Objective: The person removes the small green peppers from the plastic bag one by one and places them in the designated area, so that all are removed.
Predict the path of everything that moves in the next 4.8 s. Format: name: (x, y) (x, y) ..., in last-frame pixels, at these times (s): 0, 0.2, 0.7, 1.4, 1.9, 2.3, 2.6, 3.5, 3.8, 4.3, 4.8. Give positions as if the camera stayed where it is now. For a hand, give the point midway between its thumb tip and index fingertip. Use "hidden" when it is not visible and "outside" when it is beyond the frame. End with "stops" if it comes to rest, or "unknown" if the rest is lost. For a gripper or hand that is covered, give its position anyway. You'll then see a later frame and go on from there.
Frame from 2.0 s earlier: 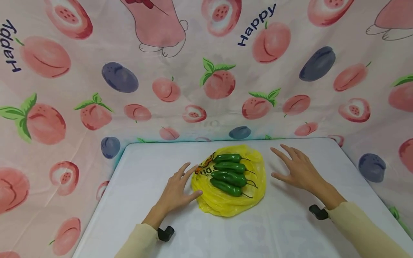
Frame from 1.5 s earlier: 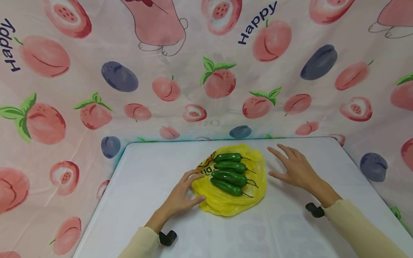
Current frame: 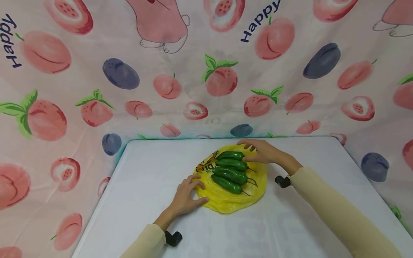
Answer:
small green pepper: (230, 156) (230, 156) (230, 156) (228, 156) (229, 155) (232, 154) (235, 154) (249, 147) (254, 146) (259, 142) (265, 141)
right hand: (241, 152) (237, 153) (231, 155) (230, 156) (232, 157) (237, 156) (239, 157) (253, 150) (257, 148) (261, 144) (267, 142)

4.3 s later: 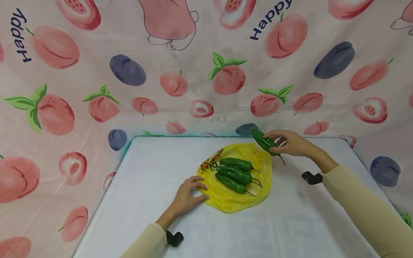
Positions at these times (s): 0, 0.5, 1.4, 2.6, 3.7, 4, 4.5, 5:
small green pepper: (265, 143) (272, 141) (282, 141) (284, 149) stops
right hand: (267, 145) (273, 143) (283, 143) (285, 149) stops

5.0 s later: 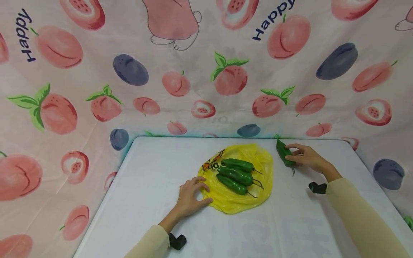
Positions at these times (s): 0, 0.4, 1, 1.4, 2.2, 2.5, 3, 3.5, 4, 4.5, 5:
right hand: (285, 153) (286, 153) (289, 152) (291, 152) (294, 147) (293, 146) (288, 145) (273, 146) (262, 148) (251, 153) (240, 159)

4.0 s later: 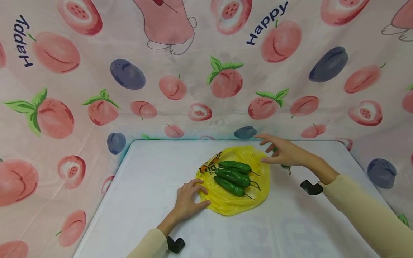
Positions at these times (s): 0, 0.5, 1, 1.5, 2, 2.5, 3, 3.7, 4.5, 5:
small green pepper: (234, 177) (234, 177) (234, 177) (234, 177) (234, 177) (232, 176) (232, 176) (231, 172) (232, 162) (240, 157)
right hand: (258, 149) (247, 154) (237, 161) (232, 169) (231, 174) (231, 177) (232, 178) (232, 173) (232, 163) (241, 157)

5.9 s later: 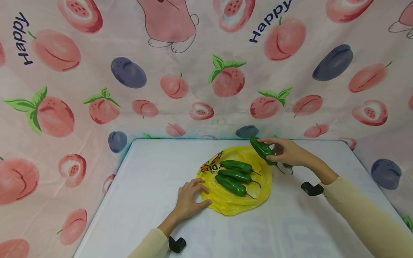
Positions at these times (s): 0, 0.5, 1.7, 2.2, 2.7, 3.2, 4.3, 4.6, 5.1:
small green pepper: (263, 151) (275, 149) (296, 147) (296, 149) (296, 153) (294, 155) stops
right hand: (263, 150) (275, 148) (295, 145) (296, 148) (296, 149) (294, 152) stops

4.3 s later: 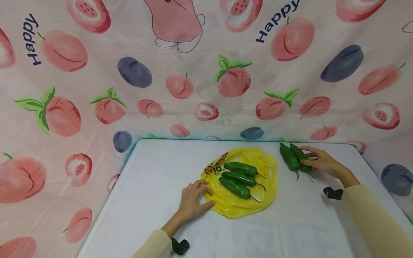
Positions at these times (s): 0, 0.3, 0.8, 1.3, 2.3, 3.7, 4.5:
right hand: (299, 155) (299, 155) (299, 155) (301, 154) (299, 149) (275, 141) (257, 144)

